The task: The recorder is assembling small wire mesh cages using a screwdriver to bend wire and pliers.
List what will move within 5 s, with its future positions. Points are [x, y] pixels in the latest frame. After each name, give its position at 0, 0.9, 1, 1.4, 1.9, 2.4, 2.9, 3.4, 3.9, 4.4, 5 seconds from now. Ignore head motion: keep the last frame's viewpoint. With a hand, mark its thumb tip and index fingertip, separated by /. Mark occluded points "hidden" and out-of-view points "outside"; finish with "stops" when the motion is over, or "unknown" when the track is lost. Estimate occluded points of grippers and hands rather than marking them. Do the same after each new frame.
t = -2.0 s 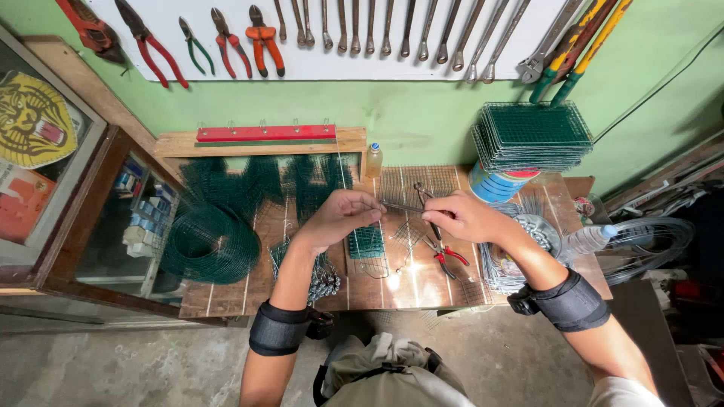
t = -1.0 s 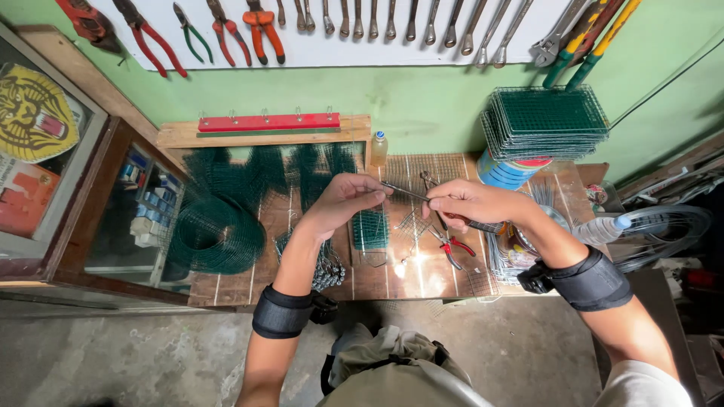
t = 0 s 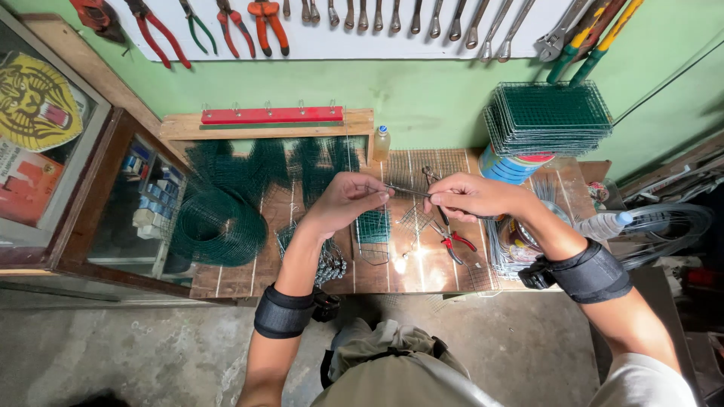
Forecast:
orange-handled screwdriver: [434, 200] [428, 185] [428, 189] [433, 192] [436, 166] [440, 202] [436, 190] [435, 177] [445, 179] [434, 172] [417, 197]
wire-framed mesh piece with long wire: [372, 228] [369, 221] [370, 224] [371, 225] [376, 211] [376, 220] [376, 222] [382, 224] [381, 208] [391, 199] [368, 200]
left hand: [385, 196]/[391, 194] [379, 189]/[384, 186] [380, 189]/[385, 187] [380, 195]/[385, 187] [378, 181]/[383, 174] [382, 185]/[386, 182] [385, 185]/[389, 188] [387, 187]/[393, 188] [388, 181]/[386, 173] [389, 181]/[389, 170] [360, 196]/[358, 176]
right hand: [433, 199]/[430, 216] [421, 190]/[429, 187] [421, 196]/[428, 195] [431, 193]/[427, 197] [427, 173]/[425, 165] [427, 197]/[441, 211] [427, 189]/[442, 199] [422, 180]/[436, 175] [419, 192]/[422, 193] [411, 165]/[406, 167] [410, 188]/[408, 185]

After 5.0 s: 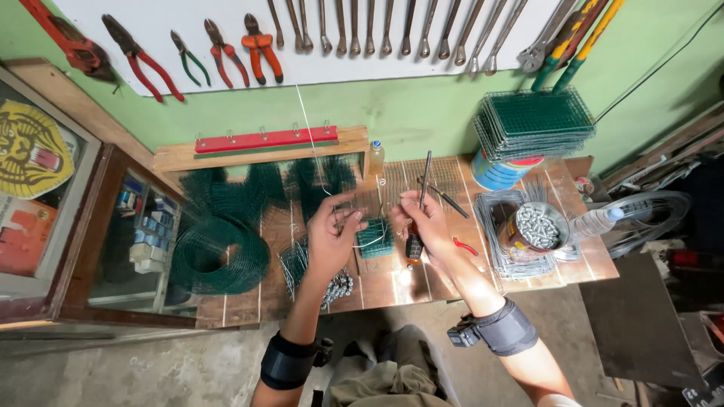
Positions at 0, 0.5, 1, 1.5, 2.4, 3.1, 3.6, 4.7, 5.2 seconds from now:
orange-handled screwdriver: [419, 217] [424, 247] [422, 261] stops
small red-handled pliers: [458, 245] [458, 245] [445, 240] [450, 242] [425, 206] [365, 239] [357, 245] [365, 252] [383, 249]
wire-framed mesh piece with long wire: [366, 218] [359, 217] [369, 208] [383, 206] [365, 223] [334, 240] [332, 248] [332, 261] [333, 257]
left hand: [358, 215]/[354, 195] [354, 214]/[353, 199] [376, 216]/[364, 188] [388, 214]/[376, 186] [370, 229]/[363, 204] [346, 249]/[342, 221] [344, 256]/[340, 228] [338, 268]/[335, 233] [339, 264]/[332, 231]
right hand: [406, 201]/[403, 197] [419, 258]/[424, 246] [438, 264]/[445, 242] [437, 264]/[441, 244] [412, 230]/[402, 216] [383, 243]/[376, 228] [382, 247]/[381, 234] [384, 246]/[386, 235] [382, 245]/[380, 241]

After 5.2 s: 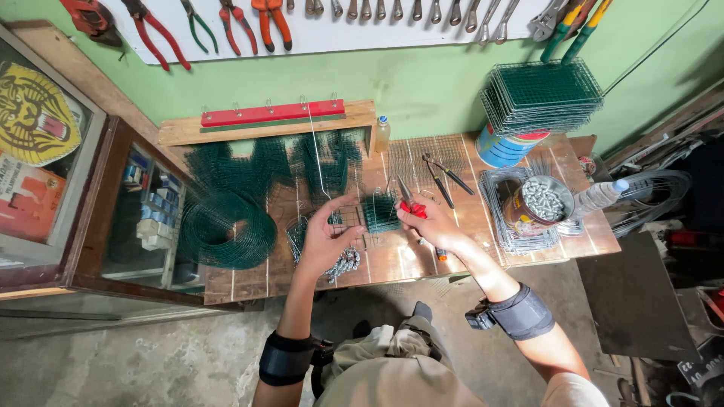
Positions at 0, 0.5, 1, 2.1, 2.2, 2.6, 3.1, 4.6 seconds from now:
orange-handled screwdriver: [439, 246] [439, 246] [439, 246] [439, 246] [439, 246] [439, 246] [431, 228] [424, 168]
small red-handled pliers: [412, 207] [436, 194] [445, 189] [466, 226] [466, 226] [473, 229] stops
wire-framed mesh piece with long wire: [353, 223] [375, 222] [389, 219] [425, 184] [428, 186] [434, 181] [431, 181] [372, 202]
left hand: [359, 229]/[352, 197] [379, 238]/[379, 210] [392, 229]/[392, 203] [427, 186]/[404, 156] [430, 187]/[406, 157] [431, 174]/[398, 148] [423, 167]/[398, 141] [362, 190]/[347, 157]
right hand: [400, 213]/[397, 210] [406, 202]/[417, 197] [416, 197]/[424, 192] [449, 242]/[454, 223] [450, 238]/[455, 223] [443, 237]/[435, 221] [422, 257]/[422, 230] [440, 195]/[427, 169]

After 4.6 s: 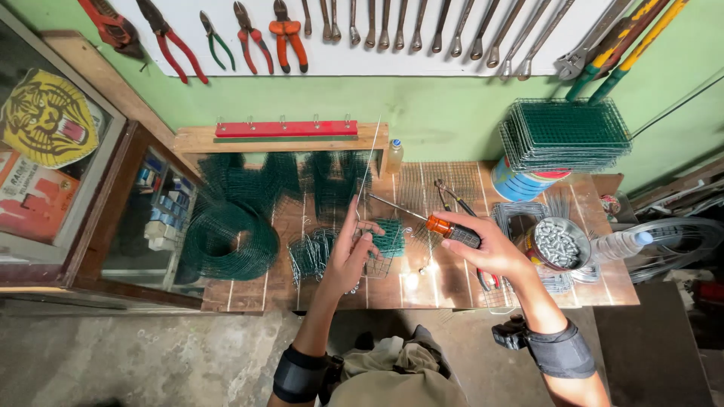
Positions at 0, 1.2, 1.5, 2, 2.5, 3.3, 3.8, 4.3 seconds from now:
orange-handled screwdriver: [431, 222] [400, 236] [398, 240] [392, 249] [400, 237] [396, 229] [390, 226] [386, 231]
wire-framed mesh piece with long wire: [376, 246] [362, 254] [362, 255] [360, 257] [366, 258] [350, 249] [344, 252] [343, 249]
left hand: [366, 234]/[355, 198] [351, 244]/[338, 208] [352, 244]/[337, 208] [351, 244]/[338, 209] [355, 247]/[346, 209] [348, 231]/[341, 204] [336, 216]/[340, 204] [338, 216]/[339, 207]
right hand: [447, 246]/[436, 216] [423, 256]/[413, 226] [419, 258]/[409, 229] [417, 267]/[405, 233] [425, 252]/[411, 220] [418, 244]/[403, 216] [413, 239]/[396, 213] [408, 245]/[391, 219]

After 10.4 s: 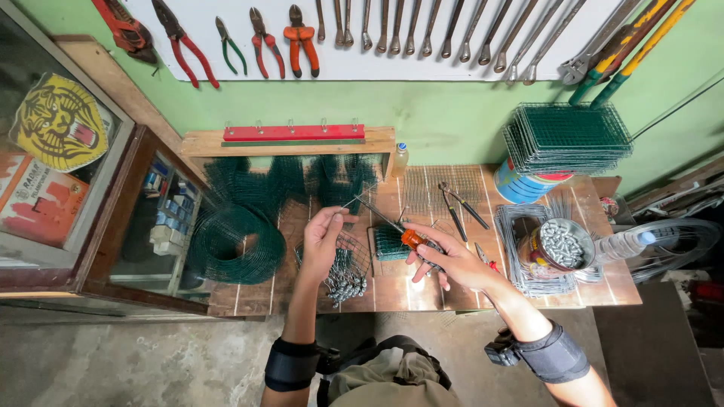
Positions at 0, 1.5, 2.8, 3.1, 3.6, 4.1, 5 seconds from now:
orange-handled screwdriver: [405, 235] [409, 234] [426, 210] [409, 194] [411, 194] [421, 199] [484, 190]
wire-framed mesh piece with long wire: [352, 249] [356, 247] [347, 237] [363, 237] [374, 242] [379, 241] [430, 226]
left hand: [338, 216]/[347, 211] [352, 215]/[359, 214] [345, 204]/[353, 205] [368, 214]/[375, 215] [380, 226]/[384, 229] [386, 223]/[392, 229] [418, 241]/[423, 217]
right hand: [420, 249]/[407, 225] [426, 257]/[409, 231] [450, 224]/[448, 211] [393, 219]/[398, 214] [395, 221]/[403, 214] [401, 229]/[413, 218] [457, 212]/[468, 203]

